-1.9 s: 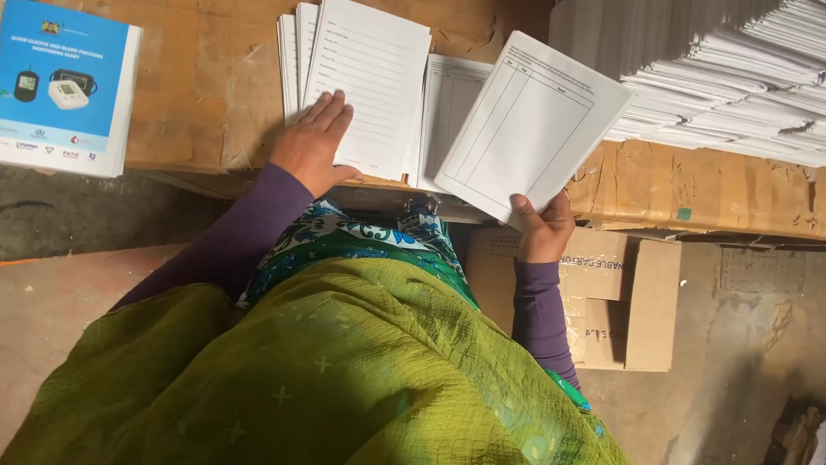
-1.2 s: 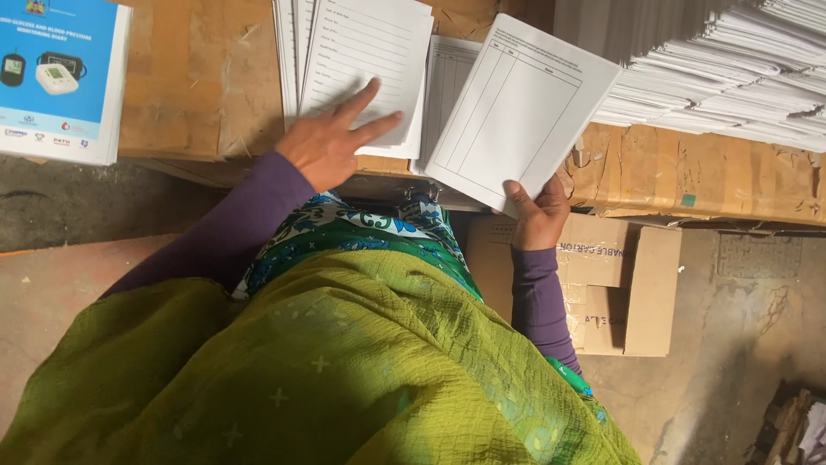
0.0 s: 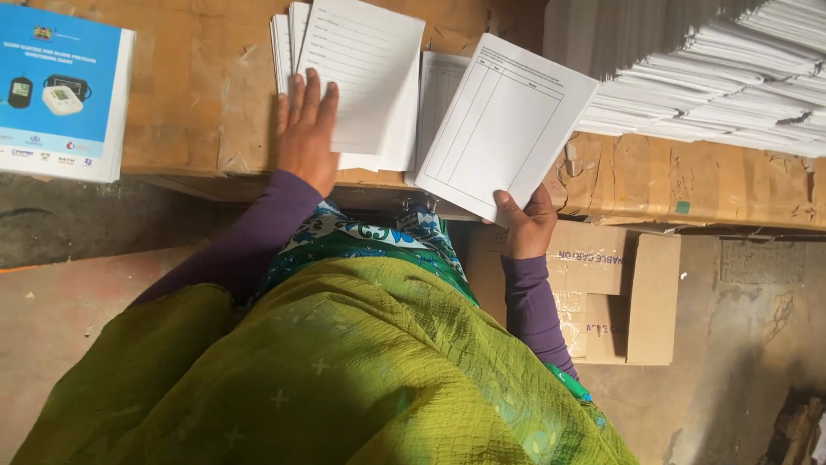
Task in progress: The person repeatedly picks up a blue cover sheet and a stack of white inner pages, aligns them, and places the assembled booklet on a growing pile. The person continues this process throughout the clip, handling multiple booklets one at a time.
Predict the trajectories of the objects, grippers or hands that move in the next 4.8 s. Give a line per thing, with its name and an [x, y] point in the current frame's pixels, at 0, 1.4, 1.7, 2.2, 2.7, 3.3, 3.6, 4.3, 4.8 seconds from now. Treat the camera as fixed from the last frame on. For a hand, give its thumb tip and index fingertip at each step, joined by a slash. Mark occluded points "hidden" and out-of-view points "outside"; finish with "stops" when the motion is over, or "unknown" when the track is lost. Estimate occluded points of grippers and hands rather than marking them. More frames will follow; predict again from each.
white folded pages with lined form: [361, 75] [328, 88] [356, 101] [337, 108] [331, 112] [335, 114] [324, 110] hidden hidden
blue diary cover sheet: [52, 93] [52, 93] [52, 93] [74, 87] [59, 70] [58, 62] [90, 91] [211, 113] [210, 106]
left hand: [322, 146]/[333, 82] [281, 153]/[264, 124] [71, 174]/[94, 113] [37, 145]/[41, 117] [75, 149]/[114, 130] [45, 112]/[71, 97] [49, 128]/[56, 98] [205, 193]/[174, 131] [179, 171]/[152, 125]
right hand: [498, 192]/[518, 165] [371, 165]/[383, 127] [378, 157]/[425, 127] [361, 160]/[372, 131] [357, 165]/[366, 129] [361, 166]/[369, 130] [345, 157]/[360, 114] [196, 125]/[200, 125] [205, 127]/[206, 127]

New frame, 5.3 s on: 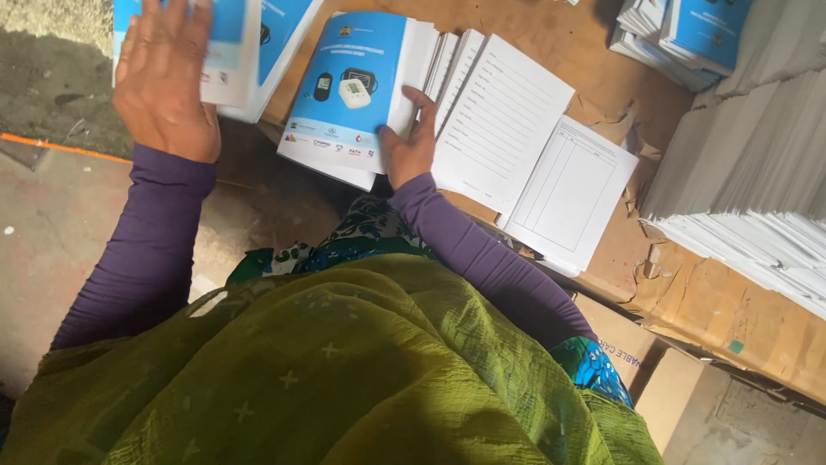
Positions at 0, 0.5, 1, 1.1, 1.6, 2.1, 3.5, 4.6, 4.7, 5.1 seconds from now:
blue diary cover sheet: [194, 32] [238, 46] stops
white folded pages with table print: [573, 194] [573, 194] [573, 194] [573, 194] [573, 194] [588, 202] [580, 296] [646, 244] [644, 235] [554, 157]
white folded pages with lined form: [503, 123] [503, 123] [503, 123] [503, 123] [503, 123] [503, 123] [503, 123] [497, 138] [490, 124] [423, 86]
left hand: [186, 87]/[203, 2] [290, 125]/[279, 105] [292, 114]/[296, 115] [298, 102]/[295, 94] [393, 138]/[412, 124] [498, 218]/[516, 171] [554, 275]/[579, 282] [499, 201]/[527, 131] [473, 182]/[502, 131] [426, 117]/[411, 117]
right hand: [383, 130]/[404, 93] [379, 140]/[382, 104] [392, 140]/[424, 98] [397, 137]/[431, 93] [576, 221]/[606, 207] [591, 252]/[606, 270] [653, 327]/[611, 291] [609, 297]/[633, 295] [608, 295]/[627, 287] [550, 212]/[579, 194]

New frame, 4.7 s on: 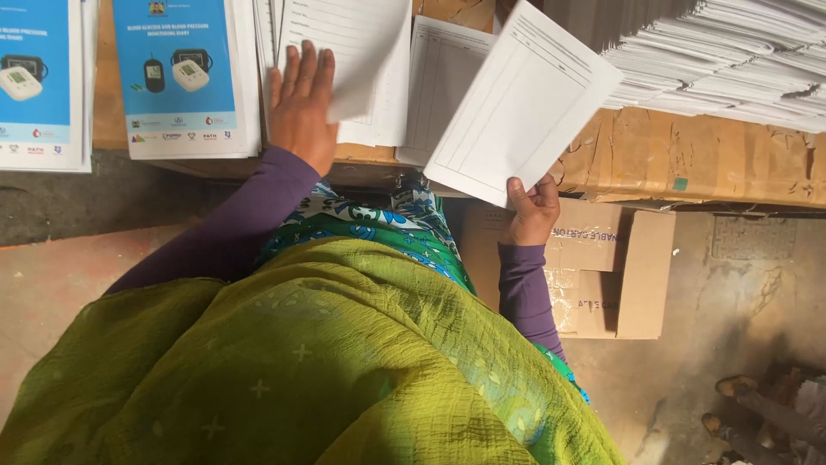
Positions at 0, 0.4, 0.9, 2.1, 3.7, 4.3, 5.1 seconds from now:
blue diary cover sheet: [31, 78] [31, 78] [31, 78] outside outside [22, 82] [22, 82]
white folded pages with table print: [521, 106] [397, 59] hidden hidden hidden hidden hidden
white folded pages with lined form: [338, 54] [244, 40] [348, 62] [249, 27] hidden hidden hidden
left hand: [332, 121]/[327, 53] [225, 67]/[231, 76] [329, 153]/[329, 107] outside outside [85, 105]/[112, 61] [402, 167]/[399, 123]
right hand: [511, 181]/[528, 166] [417, 120]/[441, 90] [387, 100]/[379, 90] [282, 98]/[294, 41] [230, 119]/[248, 60] [384, 119]/[388, 108] [457, 164]/[493, 150]

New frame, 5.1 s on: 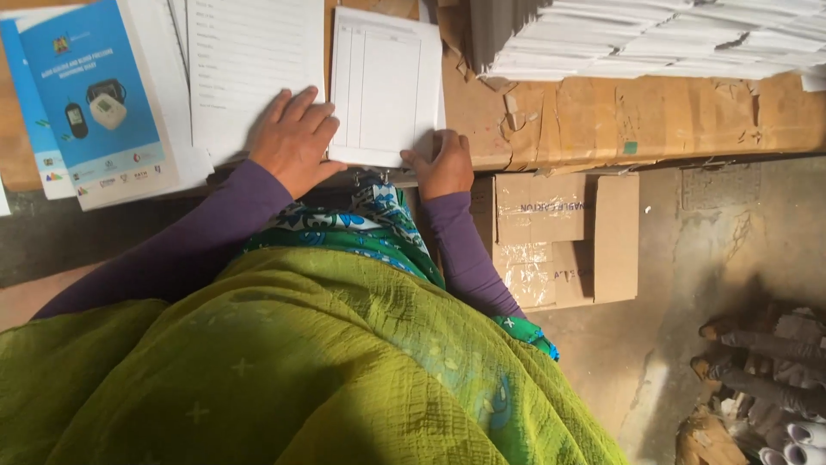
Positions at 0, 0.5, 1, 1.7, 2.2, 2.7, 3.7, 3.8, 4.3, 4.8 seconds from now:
white folded pages with table print: [385, 88] [395, 118] [403, 136] [423, 133] [414, 130] [397, 78] hidden hidden hidden hidden
white folded pages with lined form: [256, 71] [256, 71] [236, 70] [237, 80] [239, 81] [190, 64] [254, 149] [278, 201] [284, 208] [260, 134]
left hand: [345, 167]/[335, 122] [354, 165]/[343, 109] [287, 153]/[302, 106] [285, 137]/[307, 123] [297, 144]/[306, 109] [182, 86]/[159, 52] [235, 210]/[257, 189] [245, 208]/[252, 181] [267, 213]/[263, 192] [238, 190]/[246, 163]
right hand: [403, 156]/[439, 137] [424, 179]/[428, 167] [432, 188]/[441, 180] [449, 191]/[456, 176] [442, 189]/[449, 174] [422, 149]/[435, 126] [350, 157]/[359, 141] [343, 192]/[351, 159] [344, 191]/[355, 159] [409, 142]/[367, 106]

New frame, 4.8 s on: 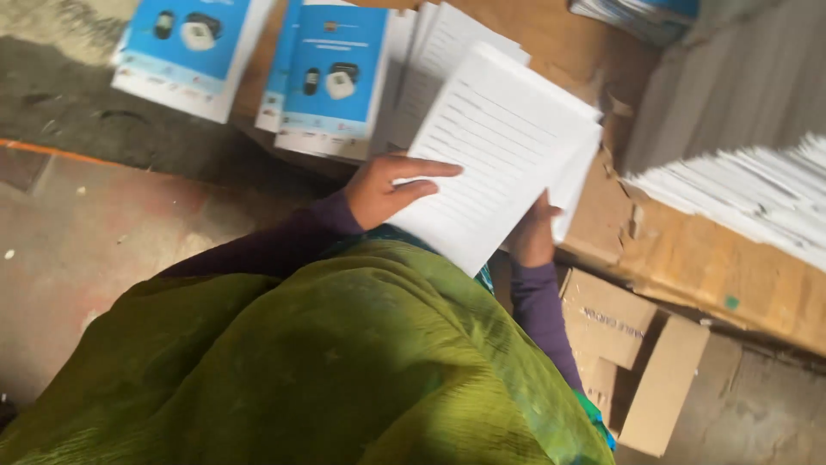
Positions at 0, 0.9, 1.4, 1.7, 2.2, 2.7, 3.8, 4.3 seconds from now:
blue diary cover sheet: [187, 39] [208, 32] [186, 19] [168, 8] [321, 34] [329, 54] [326, 68] [326, 68]
white folded pages with lined form: [493, 155] [433, 100] [396, 91] [395, 34] [351, 90] [361, 117] hidden hidden
white folded pages with table print: [578, 174] [578, 174] [578, 174] [578, 174] [578, 174] [578, 174] [549, 156] [579, 154]
left hand: [439, 187]/[459, 170] [171, 77]/[166, 17] unknown
right hand: [570, 209]/[537, 165] [445, 162]/[460, 128] [418, 151]/[430, 107] [407, 94]/[428, 49] [369, 108]/[402, 67] [360, 112]/[390, 73] [540, 226]/[567, 204] [555, 220]/[602, 209]

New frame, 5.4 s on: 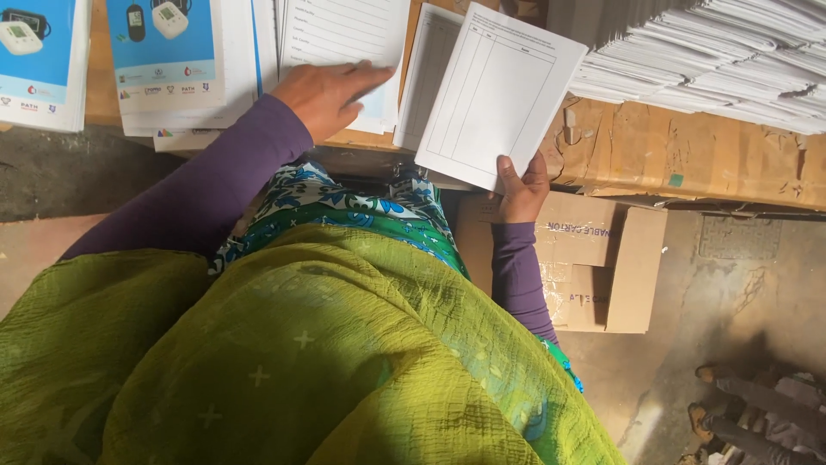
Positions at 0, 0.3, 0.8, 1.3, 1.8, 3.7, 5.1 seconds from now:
white folded pages with table print: [498, 98] [494, 101] [485, 68] [389, 60] hidden hidden hidden
white folded pages with lined form: [342, 45] [344, 50] [270, 22] [253, 36] [360, 51] outside hidden
blue diary cover sheet: [34, 54] [34, 54] [34, 54] [34, 54] [34, 54] outside [124, 23]
left hand: [352, 109]/[387, 72] [355, 115]/[390, 79] [249, 51]/[248, 26] [275, 94]/[268, 57] [308, 109]/[310, 82] outside [124, 98]/[124, 65]
right hand: [501, 157]/[520, 138] [500, 158]/[517, 138] [482, 130]/[505, 105] [403, 125]/[417, 93] [407, 129]/[423, 93] [339, 93]/[355, 21] [217, 86]/[215, 60]

